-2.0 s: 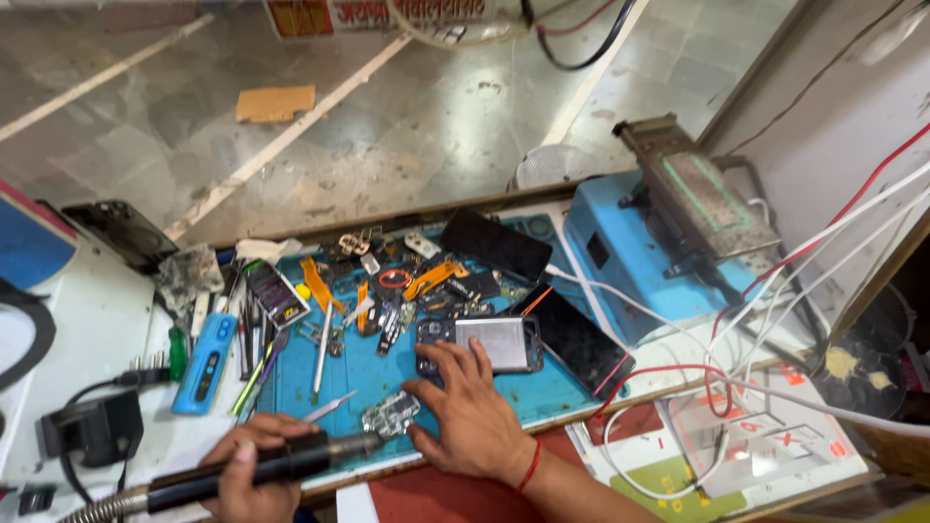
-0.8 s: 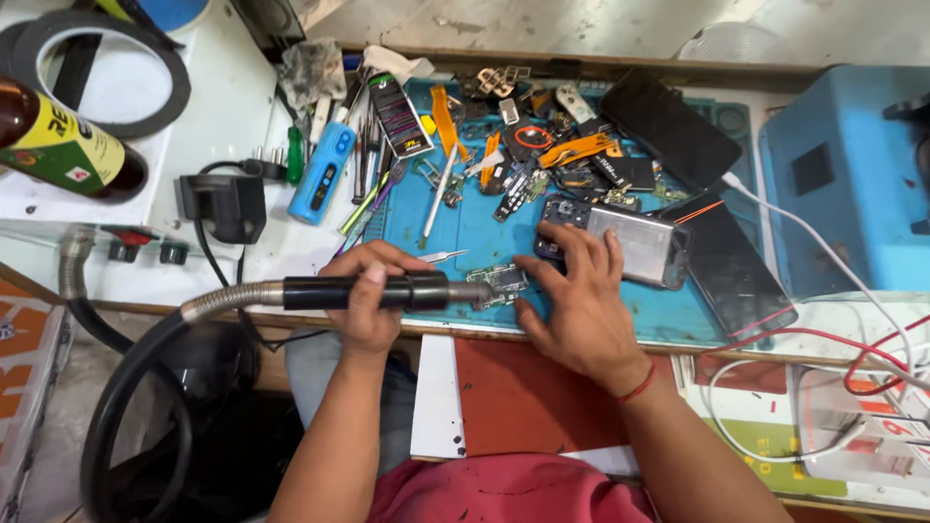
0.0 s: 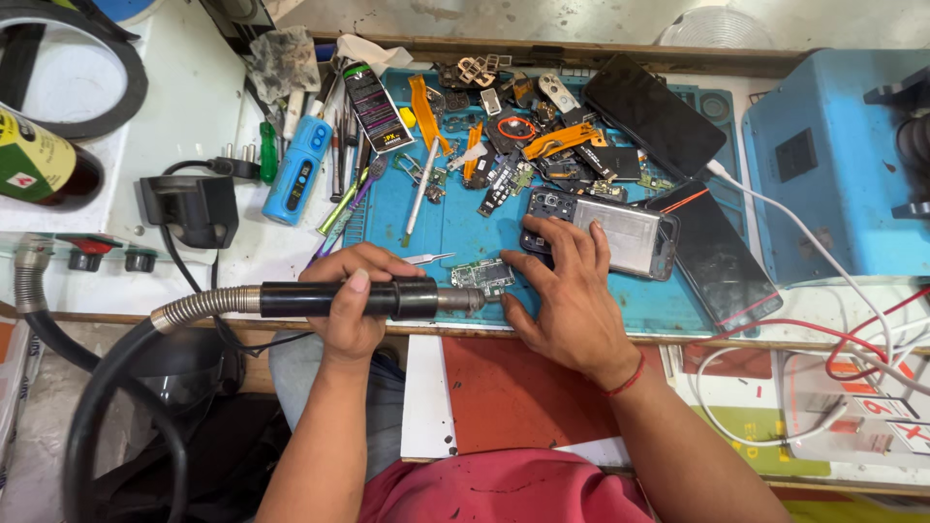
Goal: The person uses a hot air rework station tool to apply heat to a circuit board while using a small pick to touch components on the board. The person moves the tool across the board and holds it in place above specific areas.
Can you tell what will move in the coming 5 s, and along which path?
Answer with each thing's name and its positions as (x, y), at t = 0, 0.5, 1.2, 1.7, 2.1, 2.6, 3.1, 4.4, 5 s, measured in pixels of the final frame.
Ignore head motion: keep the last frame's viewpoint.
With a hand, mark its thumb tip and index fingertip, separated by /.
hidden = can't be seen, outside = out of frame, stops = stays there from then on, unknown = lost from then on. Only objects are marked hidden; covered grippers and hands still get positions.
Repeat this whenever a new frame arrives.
metal tweezers: (426, 259) (426, 259) (418, 245) (439, 162) stops
thin silver pick tool: (421, 189) (421, 189) (430, 189) (438, 147) stops
right hand: (508, 303)/(506, 256) (507, 302)/(506, 257) (446, 242)/(441, 233) (494, 163)/(496, 128) (533, 288)/(532, 240) (527, 301)/(523, 275) (517, 296)/(511, 254) (512, 295)/(510, 261) (494, 318)/(507, 252)

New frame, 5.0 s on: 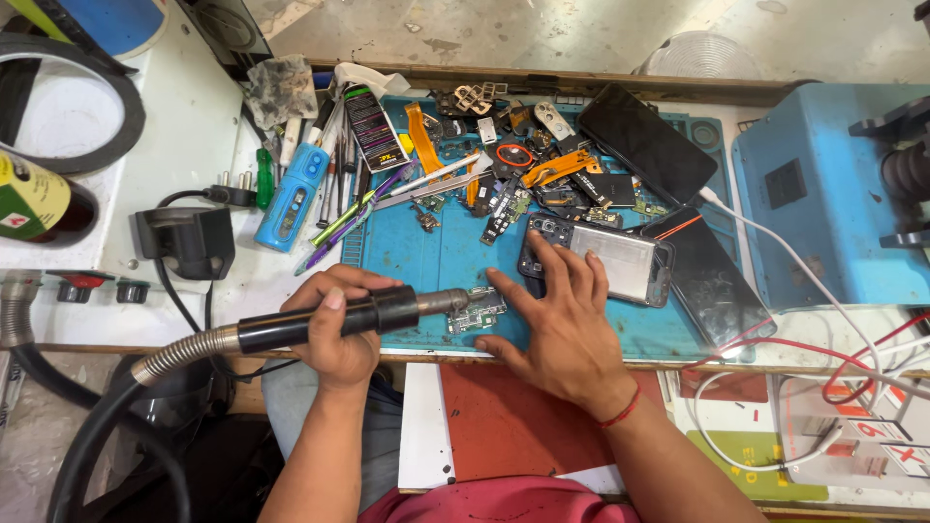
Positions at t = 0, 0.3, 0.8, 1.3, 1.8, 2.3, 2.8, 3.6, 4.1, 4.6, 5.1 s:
black hot air gun handpiece: (344, 317) (342, 318) (348, 321) (344, 318) (351, 316) (348, 318) (351, 316) (358, 316) (366, 325) stops
left hand: (336, 300)/(358, 304) (333, 293)/(352, 299) (339, 298)/(360, 300) (330, 294)/(352, 299) (345, 296)/(363, 298) (340, 297)/(360, 302) (343, 294)/(359, 298) (355, 295)/(371, 300) (367, 304)/(380, 310) stops
right hand: (485, 339)/(497, 275) (489, 331)/(494, 281) (494, 332)/(501, 281) (504, 318)/(498, 282) (508, 317)/(504, 280) (510, 315)/(504, 278) stops

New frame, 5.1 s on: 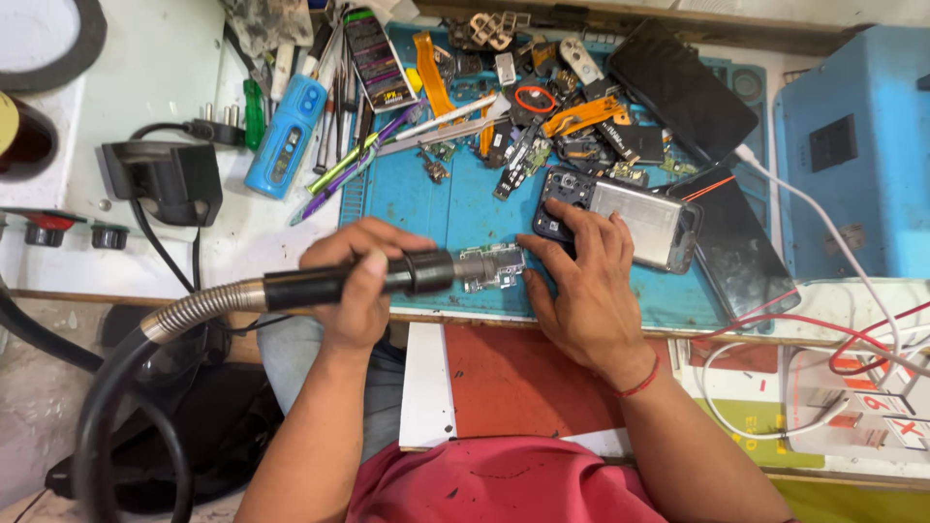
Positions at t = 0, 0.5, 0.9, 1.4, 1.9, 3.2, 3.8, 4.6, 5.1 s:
black hot air gun handpiece: (373, 279) (381, 285) (366, 270) (361, 268) (362, 268) (364, 282) (353, 273) (360, 273) (377, 283)
left hand: (378, 256)/(388, 264) (385, 265)/(396, 273) (359, 245)/(381, 250) (354, 243)/(376, 250) (353, 241)/(377, 250) (361, 258)/(375, 265) (343, 248)/(363, 253) (354, 250)/(376, 254) (382, 259)/(393, 272)
right hand: (530, 277)/(523, 239) (531, 280)/(525, 240) (530, 280)/(525, 242) (530, 280)/(525, 242) (529, 281)/(526, 243) (505, 296)/(514, 241) (515, 297)/(517, 241) (513, 290)/(530, 236) (526, 284)/(523, 238)

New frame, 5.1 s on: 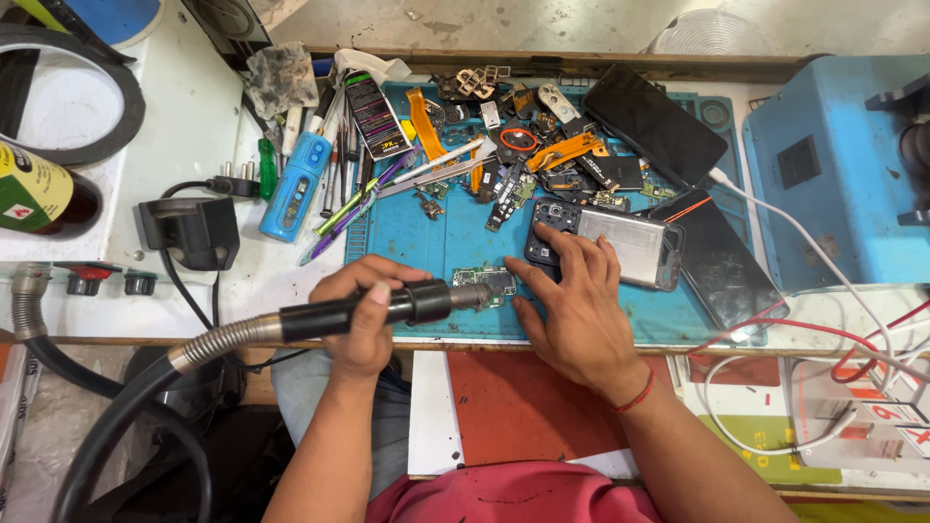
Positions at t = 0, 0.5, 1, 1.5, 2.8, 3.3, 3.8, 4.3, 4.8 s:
left hand: (381, 287)/(392, 299) (382, 294)/(392, 299) (373, 286)/(387, 292) (355, 282)/(379, 286) (371, 290)/(385, 298) (380, 285)/(390, 296) (370, 285)/(387, 293) stops

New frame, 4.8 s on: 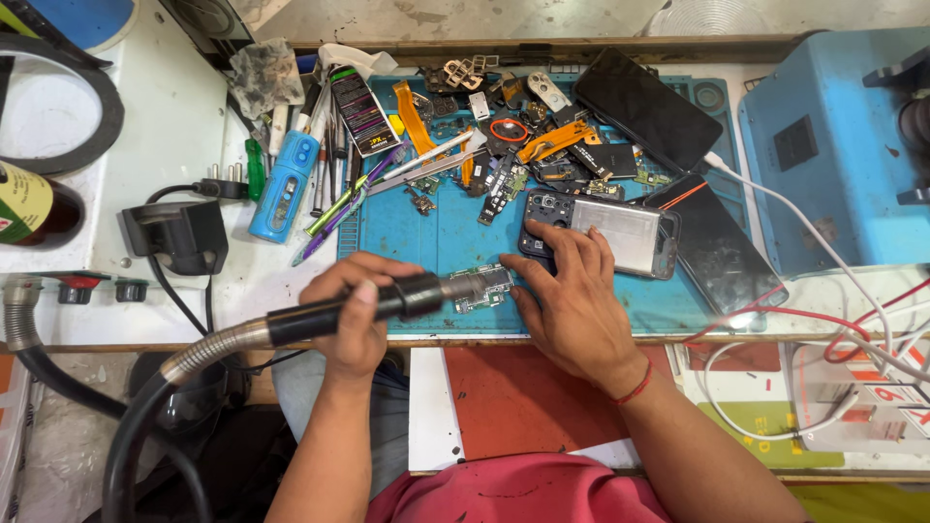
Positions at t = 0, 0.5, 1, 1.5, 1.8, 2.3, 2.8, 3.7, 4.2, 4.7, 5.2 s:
black hot air gun handpiece: (369, 308) (368, 305) (359, 300) (356, 301) (370, 309) (368, 304) (372, 309) (352, 299) (354, 302) (356, 303) (359, 311)
left hand: (365, 284)/(383, 291) (365, 281)/(381, 289) (350, 279)/(373, 285) (346, 279)/(369, 287) (369, 285)/(381, 295) (366, 282)/(381, 288) (374, 287)/(385, 297) (340, 278)/(362, 282) (345, 279)/(363, 286) (349, 281)/(369, 285) (354, 288)/(369, 296)

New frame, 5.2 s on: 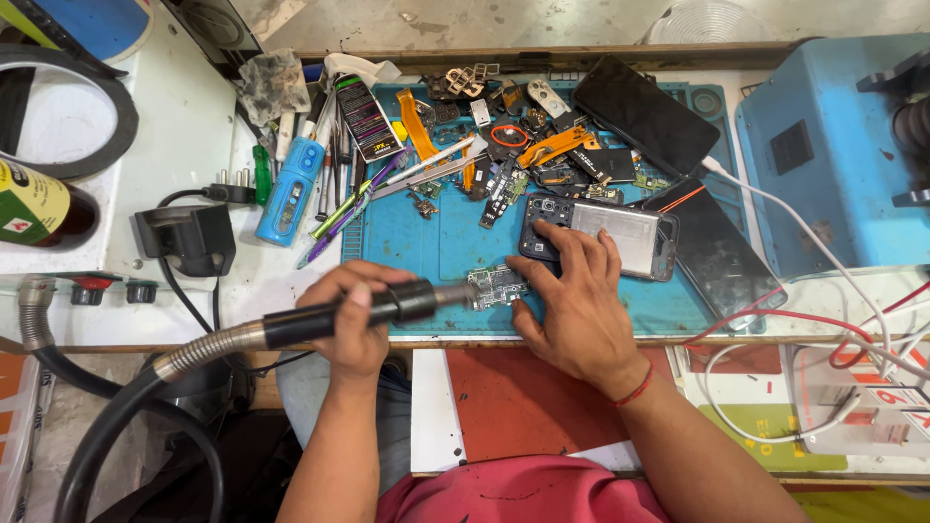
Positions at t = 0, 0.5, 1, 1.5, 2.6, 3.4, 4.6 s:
black hot air gun handpiece: (363, 312) (348, 309) (361, 312) (354, 320) (345, 310) (349, 310) (366, 315)
left hand: (359, 289)/(373, 297) (337, 285)/(358, 290) (354, 291)/(370, 298) (347, 300)/(366, 302) (331, 288)/(351, 291) (338, 291)/(358, 294) (363, 297)/(381, 296)
right hand: (518, 309)/(512, 260) (498, 317)/(500, 265) (498, 315)/(501, 264) (501, 317)/(500, 266) (501, 314)/(501, 262) (501, 308)/(512, 254) (516, 308)/(511, 258)

